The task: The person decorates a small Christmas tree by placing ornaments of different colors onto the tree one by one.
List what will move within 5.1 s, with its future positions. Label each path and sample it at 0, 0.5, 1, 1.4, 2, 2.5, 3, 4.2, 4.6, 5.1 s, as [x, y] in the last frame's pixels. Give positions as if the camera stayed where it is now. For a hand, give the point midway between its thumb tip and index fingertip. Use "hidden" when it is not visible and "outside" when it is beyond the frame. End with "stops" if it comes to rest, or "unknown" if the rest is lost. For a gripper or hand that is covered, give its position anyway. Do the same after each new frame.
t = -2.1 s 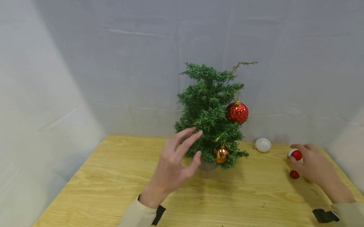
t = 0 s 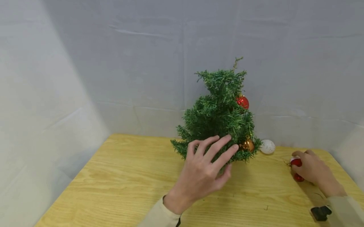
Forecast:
red and white striped ball ornament: [296, 162] [295, 156] [295, 152] [294, 150] [292, 149] [291, 148] [289, 147] [264, 158] [257, 161] [251, 162]
left hand: [228, 154] [223, 155] [218, 155] [213, 155] [208, 156] [208, 156] [208, 156] [219, 161] [224, 164] [227, 165]
right hand: [285, 159] [282, 154] [282, 151] [281, 150] [280, 149] [280, 149] [278, 149] [256, 161] [250, 164] [244, 166]

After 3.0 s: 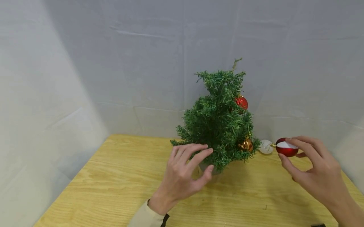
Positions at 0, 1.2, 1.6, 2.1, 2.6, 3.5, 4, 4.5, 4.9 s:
red and white striped ball ornament: [287, 147] [263, 157] [256, 160] [250, 161] [250, 164] [257, 176] [258, 182] [256, 179] [238, 177]
left hand: [207, 156] [218, 161] [224, 164] [227, 165] [222, 164] [221, 167] [224, 168] [223, 165] [222, 160]
right hand: [277, 149] [255, 161] [249, 164] [243, 166] [243, 166] [240, 174] [233, 175] [233, 170] [232, 164]

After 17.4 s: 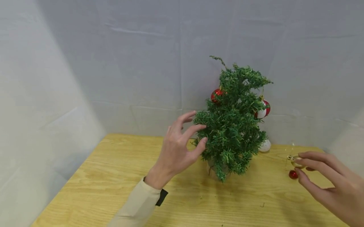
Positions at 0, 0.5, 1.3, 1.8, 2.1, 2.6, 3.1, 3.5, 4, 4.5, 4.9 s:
small gold ball ornament: [298, 162] [289, 165] [272, 166] [262, 167] [253, 168] [242, 169] [242, 170] [246, 171] [252, 181] [232, 180] [230, 168]
left hand: [200, 133] [200, 133] [204, 133] [211, 146] [212, 150] [217, 158] [216, 164] [213, 163] [218, 167] [220, 165] [223, 157]
right hand: [290, 167] [282, 170] [265, 174] [255, 175] [247, 176] [236, 178] [234, 177] [236, 179] [231, 176] [232, 173] [237, 165]

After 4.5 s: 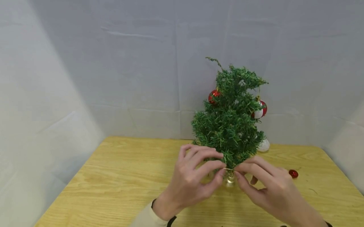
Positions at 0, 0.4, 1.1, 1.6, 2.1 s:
small gold ball ornament: [230, 181] [228, 169] [237, 153] [234, 134] hidden
left hand: [218, 166] [221, 158] [227, 136] [222, 118] unknown
right hand: [229, 174] [235, 166] [243, 140] [236, 120] unknown

